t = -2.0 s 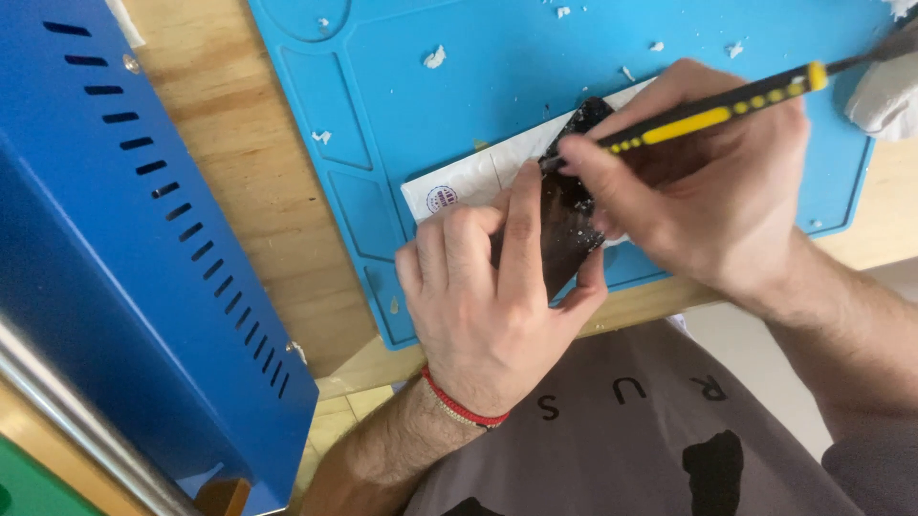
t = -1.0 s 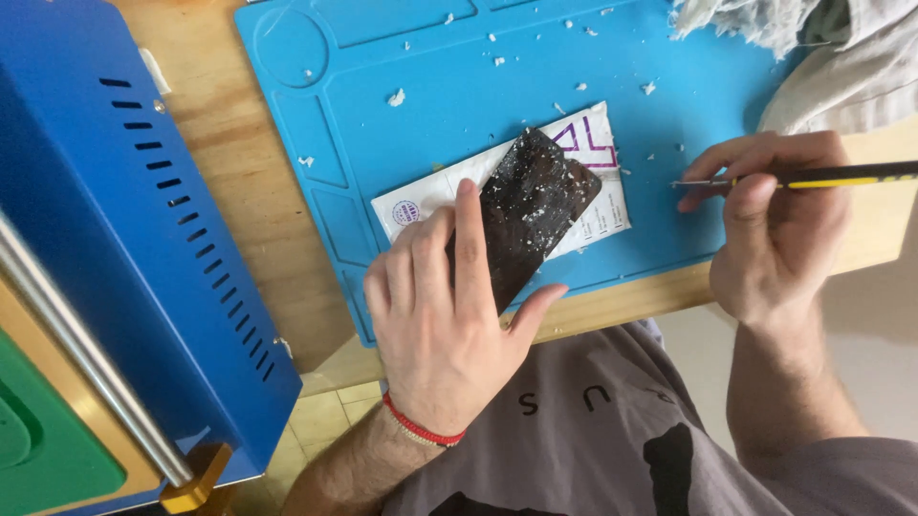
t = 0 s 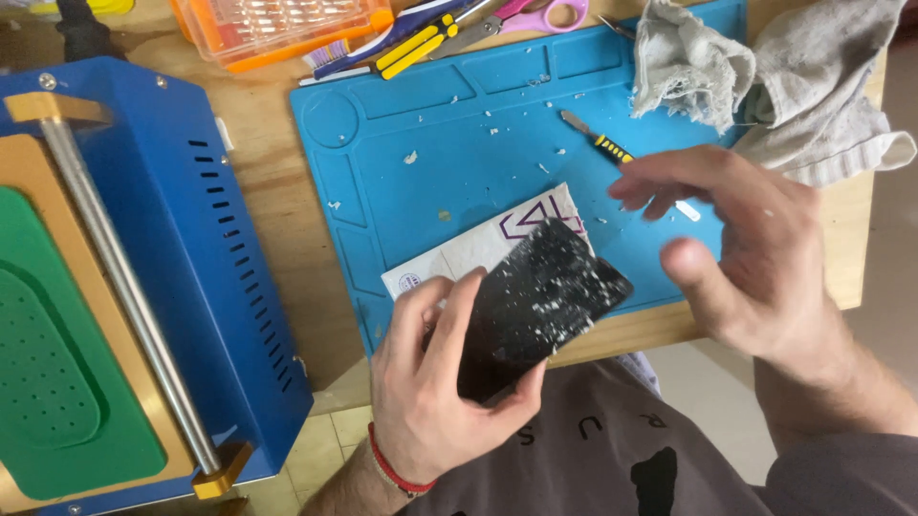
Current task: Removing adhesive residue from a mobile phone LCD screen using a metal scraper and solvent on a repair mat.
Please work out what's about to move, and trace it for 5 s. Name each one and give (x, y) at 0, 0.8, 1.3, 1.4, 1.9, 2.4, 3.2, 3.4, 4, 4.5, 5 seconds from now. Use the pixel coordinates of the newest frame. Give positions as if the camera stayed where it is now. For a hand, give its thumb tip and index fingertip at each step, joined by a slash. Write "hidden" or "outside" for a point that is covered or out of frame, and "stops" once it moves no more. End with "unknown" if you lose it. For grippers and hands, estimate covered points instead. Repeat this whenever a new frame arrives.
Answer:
black phone LCD screen: (534, 308) (478, 272) (489, 295) (484, 293) (486, 293) (480, 308) (461, 303) (451, 276) (471, 233) stops
clear solvent bottle with green and orange label: hidden hidden outside outside (784, 118) (714, 206) (697, 217) (699, 229) (645, 257) (591, 426) (602, 423)
red bottle cap: hidden hidden hidden hidden outside (709, 190) (706, 182) (728, 185) (647, 207) (609, 305) (564, 423)
left hand: (532, 353)/(477, 277) (438, 311)/(428, 234) (447, 299)/(449, 243) (445, 294)/(459, 296) (446, 295)/(432, 242) (433, 283)/(447, 240) (429, 294)/(444, 269) (408, 278)/(412, 241) (510, 377)/(482, 313) (606, 469)/(538, 426) (558, 485)/(613, 390)
right hand: (679, 256)/(629, 185) (549, 324)/(552, 312) unknown

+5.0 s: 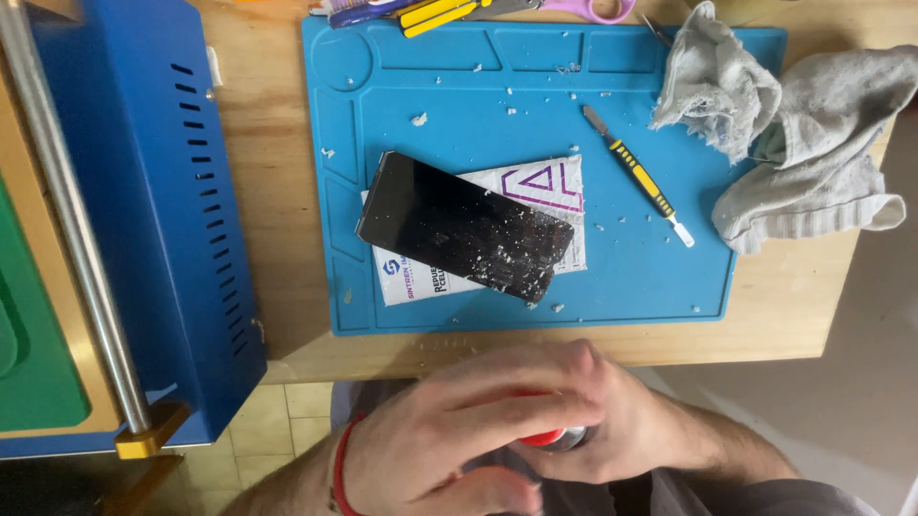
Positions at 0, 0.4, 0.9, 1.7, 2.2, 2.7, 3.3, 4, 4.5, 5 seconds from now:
clear solvent bottle with green and orange label: (568, 436) (501, 394) (539, 342) (611, 302) (612, 313) (615, 288) (555, 301) (562, 399) (533, 381) (541, 454)
red bottle cap: (539, 434) (474, 409) (438, 342) (375, 262) (425, 260) (425, 263) (424, 262) (499, 423) (464, 370) (479, 482)
left hand: (526, 500)/(593, 407) (544, 389)/(537, 327) (485, 381)/(428, 307) (428, 271)/(360, 251) (461, 272)/(416, 238) (462, 276)/(418, 238) (462, 275)/(414, 235) (509, 435)/(517, 433) (408, 438)/(456, 313) outside
right hand: (508, 445)/(487, 399) (486, 395)/(495, 389) (518, 369)/(556, 312) (589, 333)/(631, 266) (585, 345)/(635, 280) (590, 313)/(637, 252) (531, 332)/(576, 263) (549, 442)/(570, 365) (522, 423)/(551, 347) (585, 455)/(510, 391)

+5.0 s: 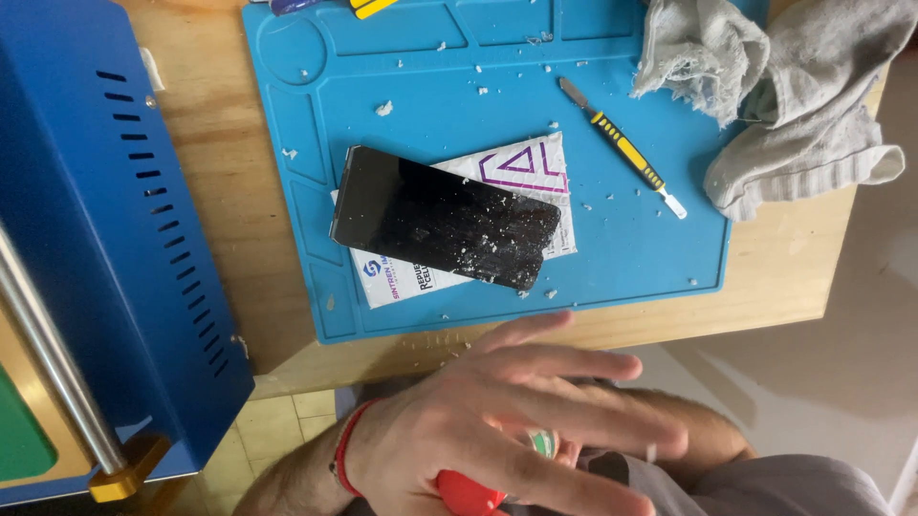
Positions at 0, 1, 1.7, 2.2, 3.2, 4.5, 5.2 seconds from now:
black phone LCD screen: (445, 219) (445, 219) (445, 219) (445, 219) (448, 217) (445, 223) (444, 198)
clear solvent bottle with green and orange label: (538, 447) (564, 334) hidden hidden hidden hidden hidden
red bottle cap: (468, 493) (500, 321) hidden hidden hidden hidden hidden
white packet with purple print: (458, 219) (458, 219) (458, 219) (458, 219) (458, 219) (455, 163) (456, 190)
left hand: outside (580, 392)/(595, 249) outside unknown
right hand: (583, 446)/(503, 383) (606, 246)/(529, 342) (542, 363)/(531, 255) (498, 364)/(486, 243) (494, 378)/(475, 265) (588, 282)/(590, 210) (698, 83)/(712, 45)

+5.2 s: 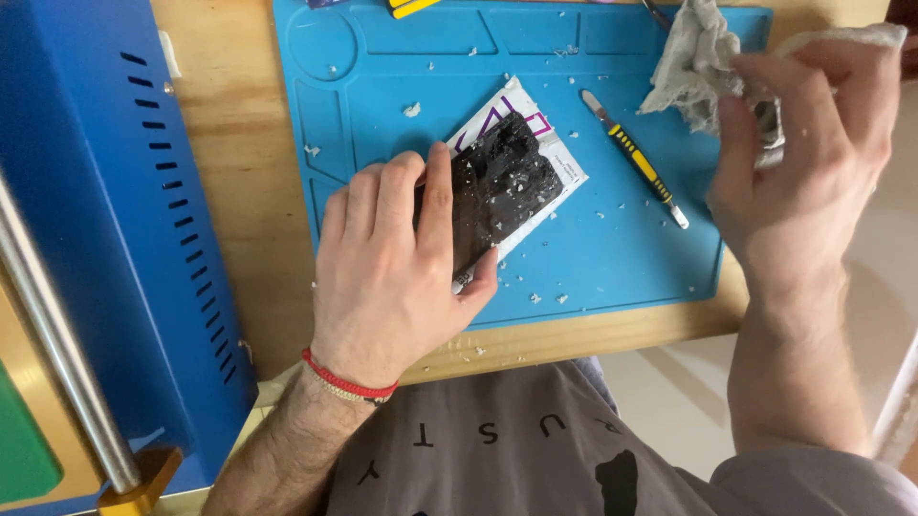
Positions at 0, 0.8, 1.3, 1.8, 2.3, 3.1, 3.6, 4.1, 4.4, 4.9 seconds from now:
black phone LCD screen: (473, 205) (458, 236) (483, 173) (492, 192) (492, 192) (492, 192) (520, 199) (537, 208) stops
black and yellow metal scraper: (638, 161) (730, 207) (792, 229) (756, 242) (655, 252) (650, 276) (638, 276) (622, 269) (608, 289) (589, 277)
white packet with purple print: (485, 198) (480, 208) (505, 208) (516, 209) (516, 209) (516, 209) (527, 198) stops
left hand: (489, 244)/(440, 151) (440, 254)/(409, 230) (467, 203)/(436, 122) (346, 301)/(335, 271) (510, 332)/(420, 221) (524, 336)/(469, 227) (568, 290)/(548, 210) (565, 300)/(534, 230) (567, 287)/(538, 205) (559, 283)/(533, 200)
right hand: (716, 107)/(733, 72) (704, 212)/(716, 192) (783, 222)/(781, 216) (765, 248)/(748, 243) (648, 279)/(645, 240) (622, 264)/(647, 265) (601, 248)/(625, 236) (575, 242)/(593, 219) (568, 247)/(576, 228) (553, 260)/(558, 221)

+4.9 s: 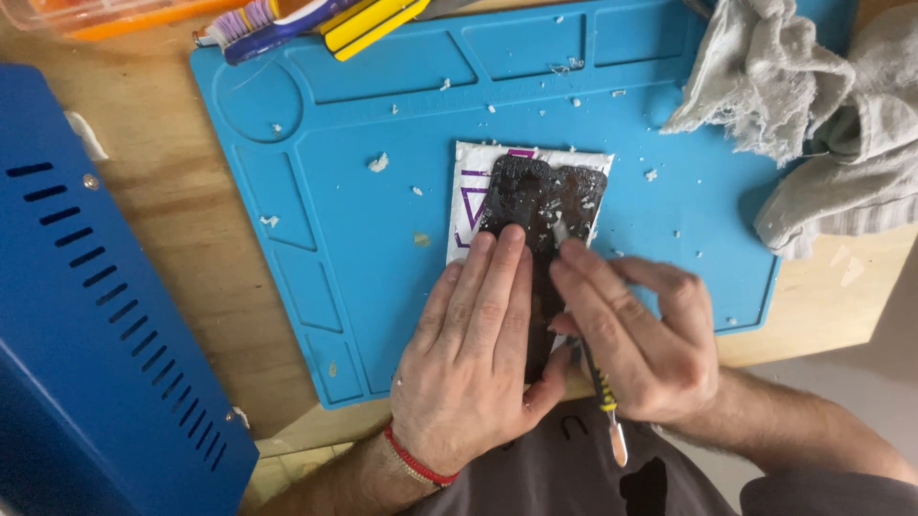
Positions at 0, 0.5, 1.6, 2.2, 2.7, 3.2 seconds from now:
black phone LCD screen: (534, 261) (530, 261) (495, 289) (496, 279) stops
black and yellow metal scraper: (591, 351) (582, 347) (712, 257) (701, 266) (700, 256) (652, 290)
white packet with purple print: (519, 251) (519, 251) (478, 274) (479, 262) stops
left hand: (559, 347)/(525, 252) (561, 349)/(526, 252) (524, 330)/(449, 248) (521, 319)/(451, 245) stops
right hand: (547, 332)/(554, 284) (556, 302)/(556, 267) (597, 258)/(637, 250) (573, 255)/(608, 264) (558, 260)/(594, 260) (558, 257)/(597, 258)

